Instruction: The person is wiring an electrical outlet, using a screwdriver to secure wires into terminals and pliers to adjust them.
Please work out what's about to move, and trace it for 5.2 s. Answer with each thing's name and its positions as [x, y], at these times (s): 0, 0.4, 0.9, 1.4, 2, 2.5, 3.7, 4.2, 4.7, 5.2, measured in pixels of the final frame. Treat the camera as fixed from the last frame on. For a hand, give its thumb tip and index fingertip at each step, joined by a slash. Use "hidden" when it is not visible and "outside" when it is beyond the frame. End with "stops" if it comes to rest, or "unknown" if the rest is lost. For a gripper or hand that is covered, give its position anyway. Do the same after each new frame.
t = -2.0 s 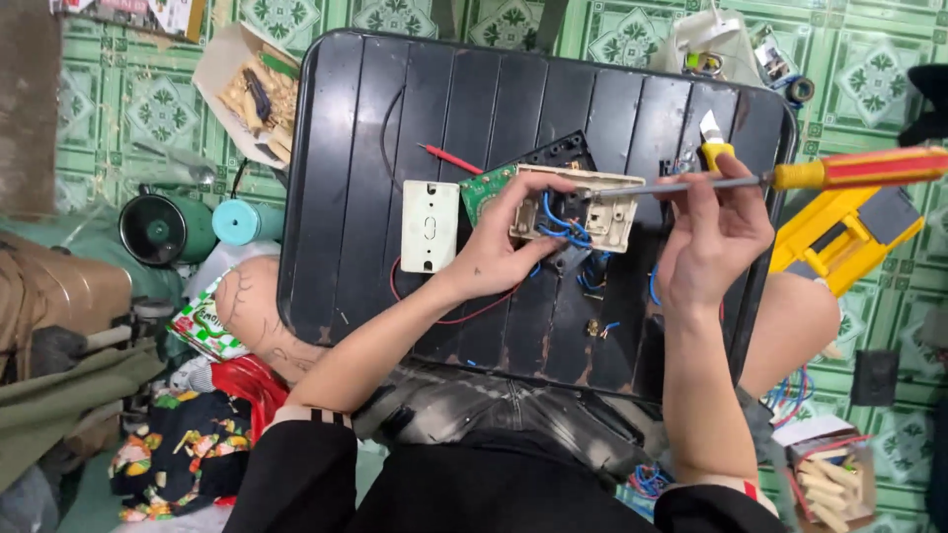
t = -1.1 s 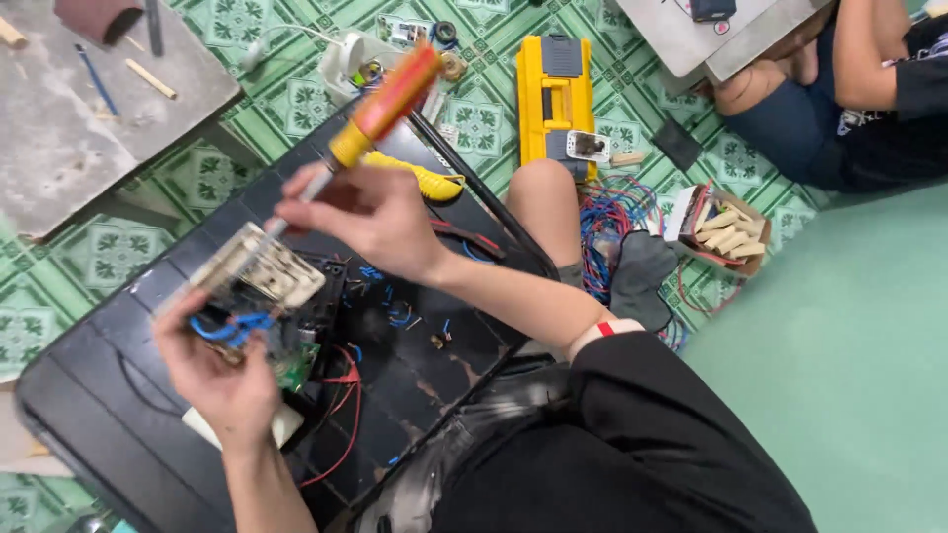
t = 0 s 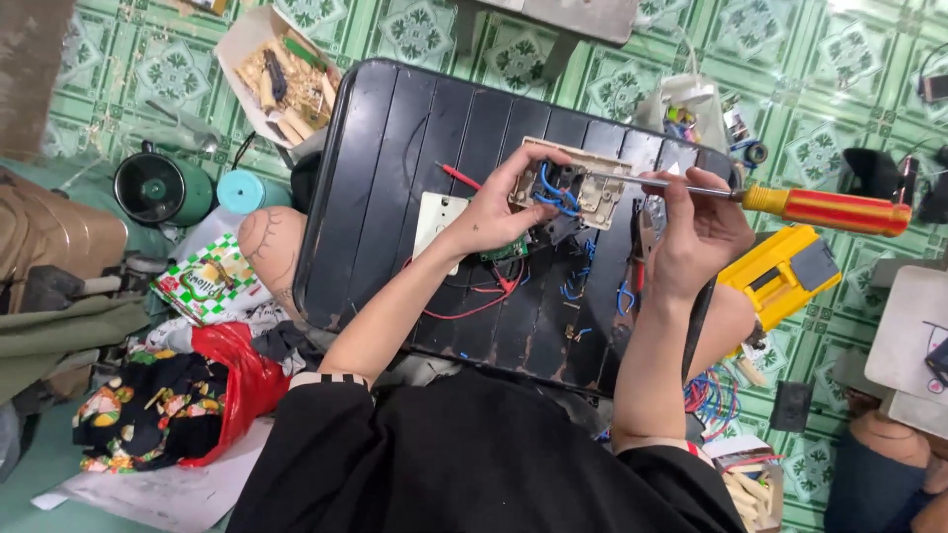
cream electrical outlet with blue wires: [570, 187] [575, 183] [582, 190] [587, 196] [585, 189] [590, 195] [587, 204] [588, 200] [586, 196] [588, 191]
red and yellow screwdriver: [744, 197] [731, 203] [734, 210] [741, 215] [737, 224] [748, 220] [749, 233] [747, 227] [739, 215] [734, 221]
left hand: [561, 211]/[563, 162] [566, 211]/[570, 162] [570, 214]/[579, 172] [573, 219]/[583, 183] [565, 207]/[581, 176] [572, 214]/[580, 181] [566, 220]/[580, 186] [573, 217]/[582, 188] [574, 212]/[583, 184] [571, 207]/[583, 178]
right hand: [667, 183]/[686, 169] [673, 190]/[679, 182] [680, 199]/[683, 195] [683, 203]/[688, 200] [681, 202]/[681, 202] [695, 205]/[691, 205] [690, 213]/[691, 217] [685, 208]/[686, 209] [680, 202]/[684, 196] [672, 200]/[692, 188]

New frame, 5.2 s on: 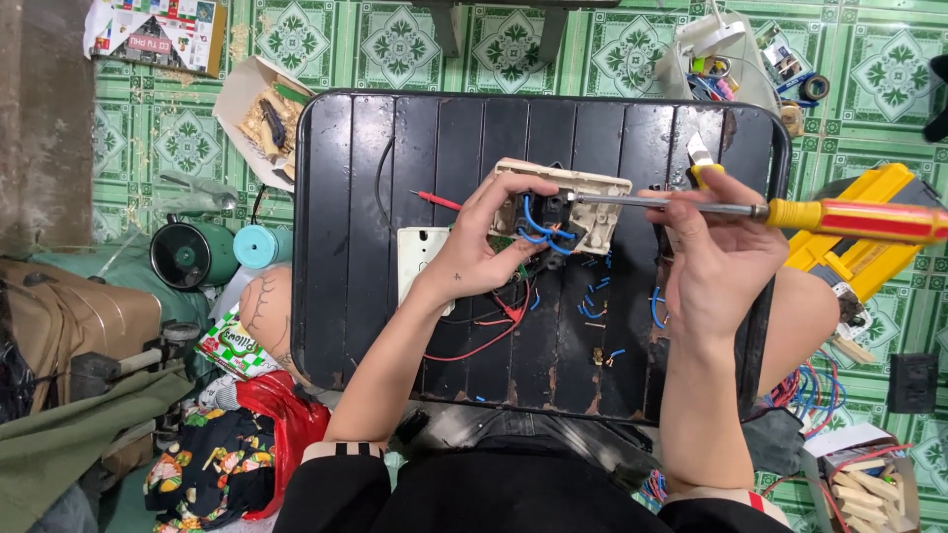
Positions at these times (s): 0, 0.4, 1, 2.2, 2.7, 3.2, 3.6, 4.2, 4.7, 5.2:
cream electrical outlet with blue wires: [560, 209] [565, 212] [559, 210] [554, 206] [552, 216] [550, 215] [550, 215] [553, 228] [549, 222] [545, 217]
red and yellow screwdriver: [764, 212] [775, 190] [764, 218] [760, 223] [755, 261] [750, 267] [734, 283] [757, 267] [762, 243] [756, 240]
left hand: [544, 231]/[550, 194] [549, 236]/[557, 199] [545, 236]/[548, 194] [530, 236]/[544, 193] [535, 241]/[545, 198] [534, 239]/[541, 195] [534, 242]/[541, 198] [537, 253]/[551, 211] [533, 247]/[548, 210] [529, 245]/[544, 206]
right hand: [675, 198]/[699, 177] [681, 198]/[711, 170] [684, 197]/[701, 182] [682, 210]/[689, 206] [671, 236]/[675, 238] [666, 243]/[687, 232] [664, 258]/[688, 251] [650, 247]/[666, 240] [662, 232]/[704, 182] [661, 231]/[706, 166]

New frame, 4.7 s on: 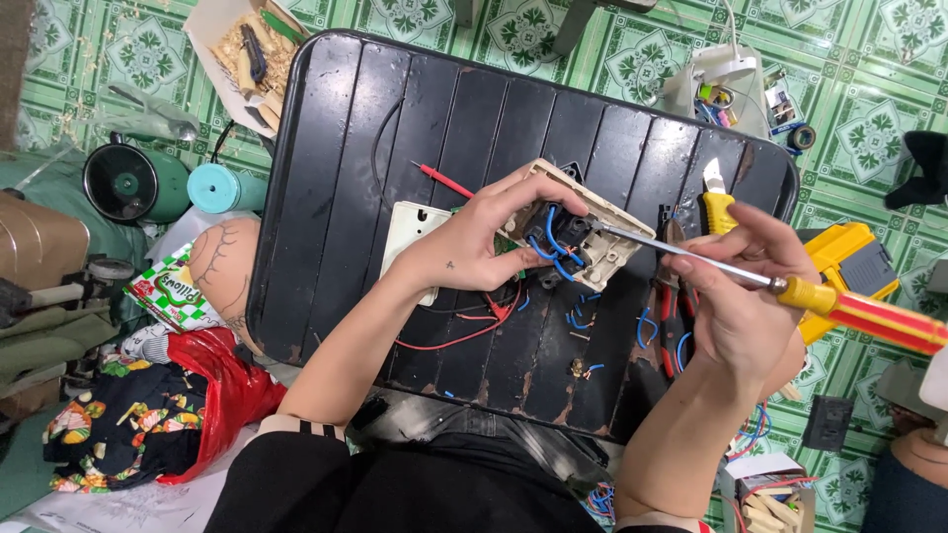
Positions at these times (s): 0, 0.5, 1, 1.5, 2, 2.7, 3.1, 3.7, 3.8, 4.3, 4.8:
cream electrical outlet with blue wires: [576, 227] [573, 221] [576, 226] [579, 225] [578, 227] [575, 243] [569, 233] [552, 187] [553, 187] [559, 193] [547, 195]
red and yellow screwdriver: [781, 287] [774, 283] [778, 295] [772, 289] [775, 293] [801, 314] [829, 327] [669, 243] [652, 248] [627, 267] [852, 371]
left hand: [552, 251]/[580, 214] [547, 247]/[576, 209] [549, 252]/[579, 215] [552, 251]/[581, 217] [553, 251]/[583, 218] [552, 263]/[578, 212] [556, 254]/[574, 206] [544, 220]/[544, 167] [546, 221]/[547, 170] [544, 225]/[546, 180] [528, 226]/[537, 168]
right hand: [679, 258]/[733, 214] [680, 256]/[737, 198] [723, 246]/[722, 223] [694, 244]/[705, 218] [685, 254]/[691, 255] [678, 276]/[717, 254] [723, 238]/[817, 231] [651, 255]/[640, 246] [643, 260]/[637, 252] [618, 268]/[618, 257] [927, 404]/[872, 372]

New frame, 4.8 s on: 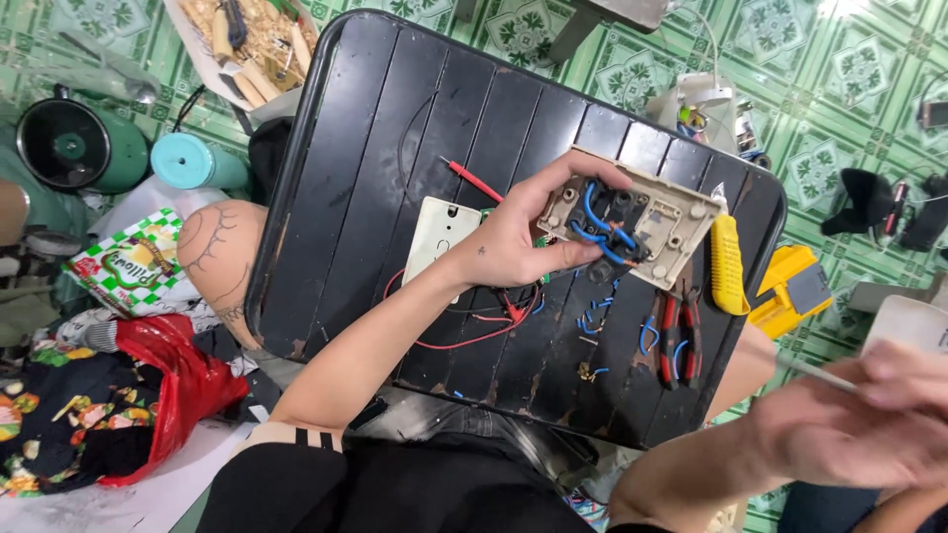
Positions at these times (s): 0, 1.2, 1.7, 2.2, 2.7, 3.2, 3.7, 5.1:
cream electrical outlet with blue wires: [628, 218] [660, 247] [655, 243] [650, 230] [635, 247] [641, 260] [621, 299] [643, 322]
red and yellow screwdriver: [874, 394] [784, 395] [788, 383] [804, 315] [777, 379] [828, 382] [764, 497] [679, 455]
left hand: [603, 246]/[621, 190] [630, 264]/[635, 225] [623, 259]/[634, 223] [628, 251]/[635, 208] [613, 270]/[647, 221] [625, 280]/[653, 234] [574, 313]/[607, 266] [631, 353]/[667, 329]
right hand: [943, 425]/[890, 395] [773, 392]/[757, 363] [770, 370]/[762, 353] [778, 291]/[761, 299] [754, 347]/[749, 342] [887, 398]/[824, 317] [727, 507]/[810, 508] [704, 474]/[668, 440]

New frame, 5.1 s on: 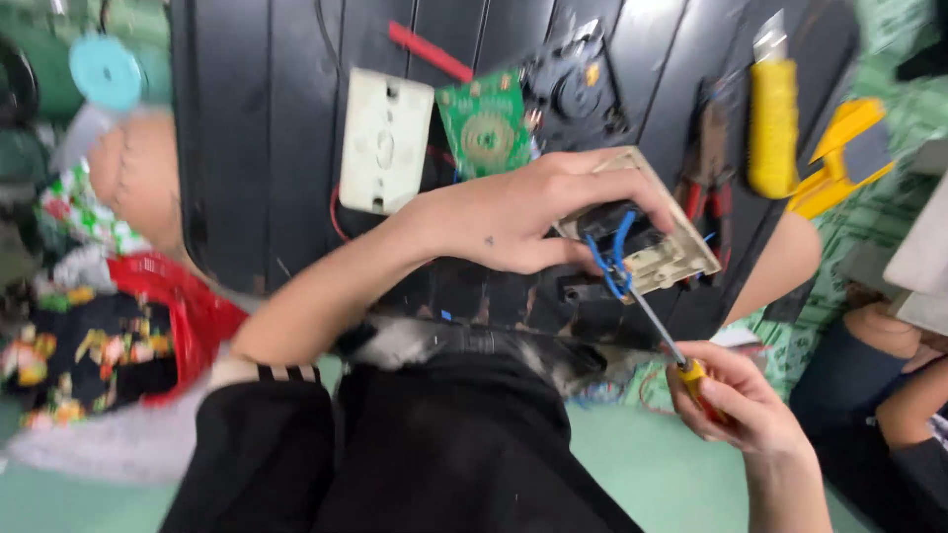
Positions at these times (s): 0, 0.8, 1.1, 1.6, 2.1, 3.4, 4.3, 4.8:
cream electrical outlet with blue wires: [634, 225] [650, 234] [665, 242] [643, 244] [642, 249] [636, 185] [630, 159] [559, 75]
red and yellow screwdriver: [683, 364] [712, 363] [742, 382] [729, 443] [712, 442] [718, 303] [743, 281] [742, 205]
left hand: [617, 267]/[666, 233] [632, 279]/[667, 236] [630, 281]/[672, 226] [593, 266]/[621, 209] [590, 269]/[619, 215] [580, 216]/[653, 182] [581, 197]/[641, 154] [537, 121]/[576, 51]
right hand: [709, 383]/[672, 349] [730, 380]/[719, 342] [740, 390]/[737, 369] [754, 502]/[732, 417] [722, 488]/[704, 410] [713, 335]/[716, 292] [725, 306]/[763, 276] [765, 238]/[793, 165]

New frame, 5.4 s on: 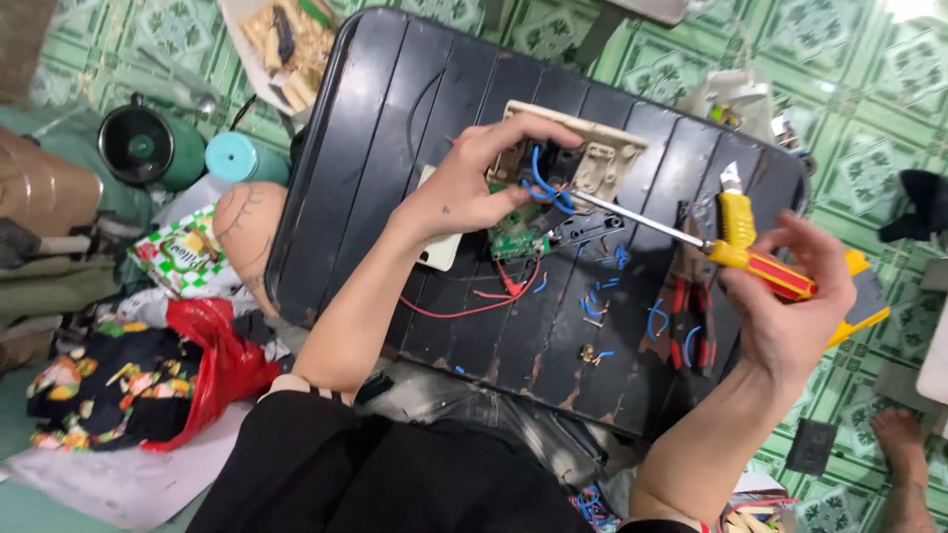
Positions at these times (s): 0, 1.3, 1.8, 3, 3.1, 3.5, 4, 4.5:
cream electrical outlet with blue wires: [569, 158] [569, 167] [562, 167] [568, 169] [572, 170] [570, 164] [620, 221] [630, 235]
red and yellow screwdriver: [709, 249] [703, 259] [701, 256] [718, 253] [722, 250] [778, 263] [782, 327] [685, 321]
left hand: [538, 192]/[573, 147] [545, 190]/[560, 160] [524, 187]/[556, 162] [531, 196]/[566, 160] [541, 195]/[567, 159] [559, 194]/[568, 146] [598, 240]/[613, 193] [607, 256]/[632, 203]
right hand: [743, 263]/[779, 225] [821, 258]/[820, 207] [803, 254]/[831, 203] [810, 275]/[840, 217] [822, 278]/[830, 229] [891, 281]/[867, 262] [913, 270]/[833, 298] [657, 280]/[672, 252]

